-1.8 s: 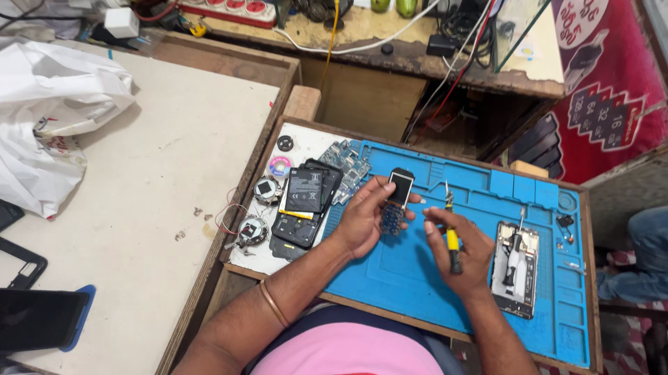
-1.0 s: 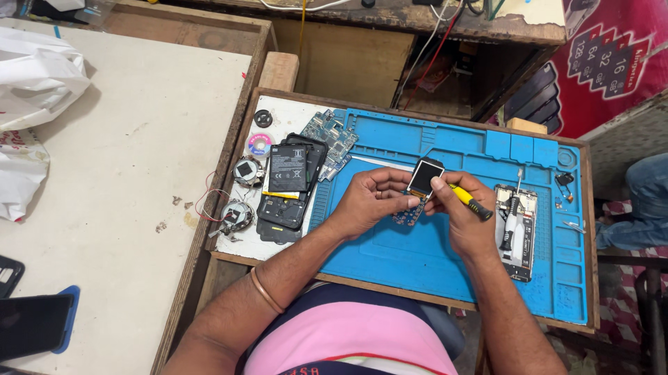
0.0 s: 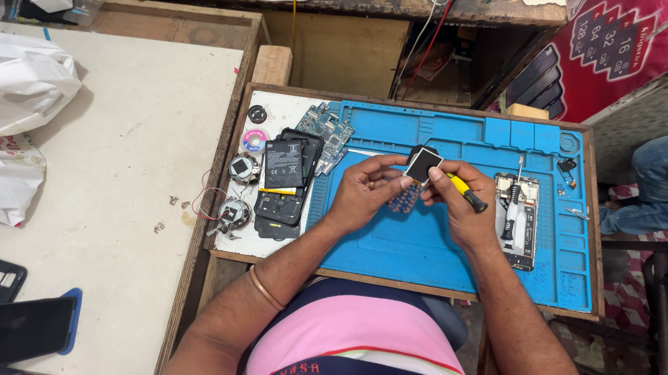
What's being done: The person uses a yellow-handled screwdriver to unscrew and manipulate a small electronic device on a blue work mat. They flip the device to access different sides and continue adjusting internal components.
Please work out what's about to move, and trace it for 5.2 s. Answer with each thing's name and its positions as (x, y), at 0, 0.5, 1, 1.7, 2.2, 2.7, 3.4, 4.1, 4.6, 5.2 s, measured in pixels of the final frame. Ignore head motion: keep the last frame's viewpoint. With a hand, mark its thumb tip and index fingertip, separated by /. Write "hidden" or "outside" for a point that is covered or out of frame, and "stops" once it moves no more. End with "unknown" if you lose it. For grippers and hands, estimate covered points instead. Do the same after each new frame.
yellow and black screwdriver: (456, 182) (453, 179) (460, 181) (451, 183) (450, 183) (449, 189) (454, 182) (437, 190) (438, 189) (457, 179)
left hand: (406, 183)/(409, 160) (423, 210)/(423, 172) (423, 206)/(421, 169) (412, 190)/(410, 155) (414, 192)/(410, 153) (408, 184)/(412, 153) (393, 167)/(419, 166) (397, 170)/(418, 162) (401, 174)/(418, 163) (402, 175)/(421, 162)
right hand: (434, 172)/(428, 169) (438, 177)/(426, 168) (441, 171)/(430, 169) (431, 175)/(422, 165) (431, 177)/(422, 165) (423, 184)/(424, 164) (417, 186)/(435, 160) (404, 192)/(422, 160) (404, 192)/(425, 158) (432, 177)/(431, 163)

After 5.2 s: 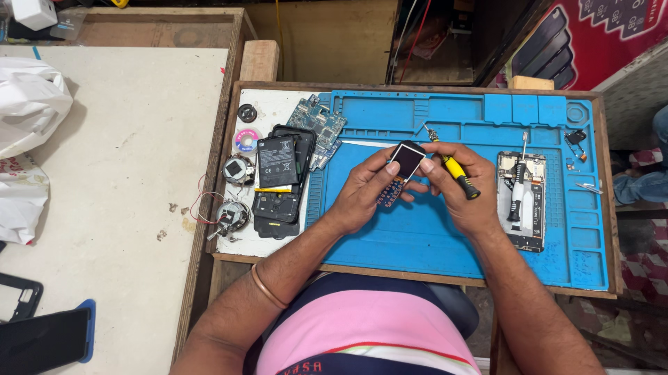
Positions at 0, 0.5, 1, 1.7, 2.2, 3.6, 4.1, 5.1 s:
keypad phone circuit board with small screen: (401, 174) (400, 175) (401, 178) (401, 180) (409, 187) (392, 165) (391, 166) (403, 176)
yellow and black screwdriver: (451, 165) (451, 167) (447, 172) (447, 173) (454, 169) (429, 178) (430, 182) (440, 176)
left hand: (394, 165)/(413, 150) (396, 166)/(408, 150) (395, 169)/(401, 154) (394, 169)/(400, 161) (402, 180)/(406, 162) (379, 153)/(381, 158) (377, 152)/(381, 153) (392, 164)/(398, 161)
right hand: (426, 165)/(424, 150) (423, 169)/(426, 157) (421, 171)/(423, 155) (422, 171)/(422, 158) (429, 165)/(429, 154) (402, 189)/(407, 162) (407, 183)/(404, 167) (416, 172)/(414, 164)

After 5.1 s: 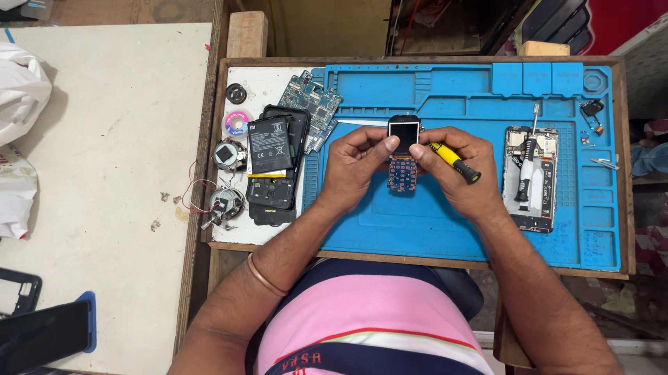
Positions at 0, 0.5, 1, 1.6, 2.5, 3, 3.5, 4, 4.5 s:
keypad phone circuit board with small screen: (403, 154) (401, 154) (404, 154) (401, 158) (396, 168) (398, 165) (402, 149) (400, 141) (391, 152)
left hand: (391, 142)/(398, 138) (392, 146)/(396, 138) (396, 153)/(398, 131) (395, 155)/(399, 138) (397, 155)/(401, 144) (397, 153)/(391, 131) (414, 167)/(403, 139) (390, 140)/(398, 134) (383, 138)/(388, 129)

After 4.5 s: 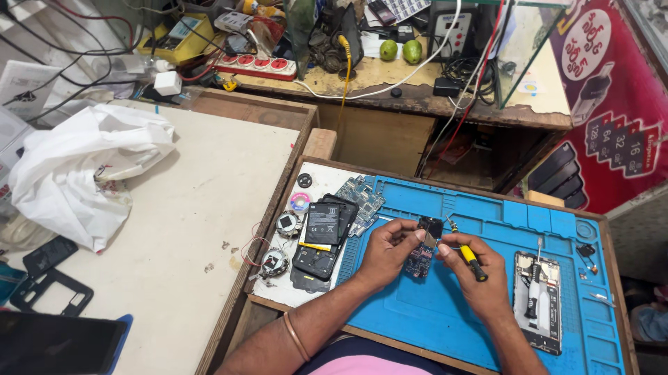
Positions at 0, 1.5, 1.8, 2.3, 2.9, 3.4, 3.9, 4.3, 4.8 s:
keypad phone circuit board with small screen: (424, 248) (425, 234) (425, 235) stops
right hand: (444, 250)/(444, 240) (437, 257)/(433, 254) (443, 252)/(435, 253) (450, 247)/(441, 251) (445, 252)/(438, 255) stops

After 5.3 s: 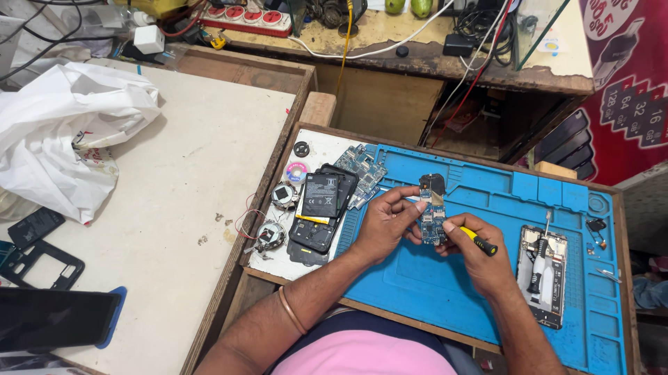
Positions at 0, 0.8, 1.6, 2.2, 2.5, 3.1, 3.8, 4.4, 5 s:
keypad phone circuit board with small screen: (432, 209) (432, 209) (433, 209) (433, 210) (433, 211) (429, 207) (423, 202) (421, 211) (421, 198)
yellow and black screwdriver: (467, 233) (466, 232) (466, 232) (466, 232) (465, 232) (481, 237) (485, 242) (474, 249) (471, 245)
left hand: (421, 205)/(425, 193) (422, 204)/(425, 191) (423, 205)/(425, 192) (423, 206)/(427, 194) (423, 207)/(427, 194) (417, 203)/(421, 191) (412, 201)/(413, 187) (414, 201)/(419, 190) (409, 198)/(408, 184)
right hand: (448, 225)/(439, 229) (448, 224)/(439, 228) (446, 225)/(439, 229) (448, 227)/(440, 231) (449, 226)/(439, 232) (469, 232)/(466, 212) (474, 229)/(464, 223) (453, 240)/(450, 232) (452, 236)/(453, 223)

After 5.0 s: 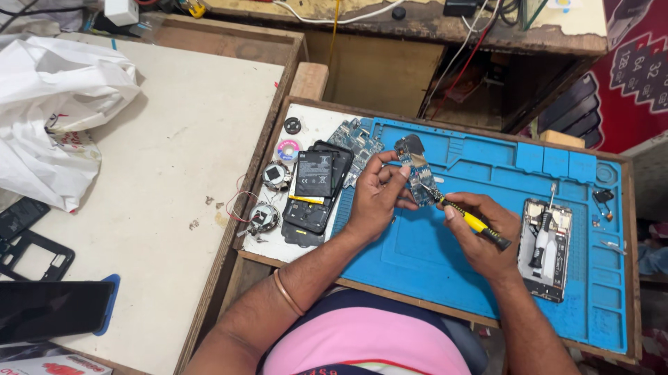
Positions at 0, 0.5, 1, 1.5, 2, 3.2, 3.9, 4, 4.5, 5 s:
keypad phone circuit board with small screen: (416, 171) (417, 171) (424, 178) (423, 177) (421, 175) (416, 168) (418, 168) (421, 165) (432, 154) (422, 151)
yellow and black screwdriver: (468, 218) (471, 219) (474, 219) (481, 218) (487, 213) (477, 210) (484, 217) (484, 216) (489, 221) (470, 221)
left hand: (404, 170)/(403, 156) (405, 172)/(403, 157) (415, 182)/(410, 162) (414, 181)/(410, 162) (411, 177)/(410, 160) (407, 171)/(402, 155) (411, 172)/(404, 152) (414, 169)/(410, 149) (426, 151)/(423, 133) (416, 147)/(414, 133)
right hand: (448, 210)/(449, 196) (452, 208)/(452, 196) (454, 209)/(453, 198) (460, 205)/(461, 194) (468, 200)/(469, 189) (456, 203)/(455, 189) (462, 205)/(462, 193) (463, 204)/(464, 192) (468, 207)/(470, 193) (453, 213)/(451, 200)

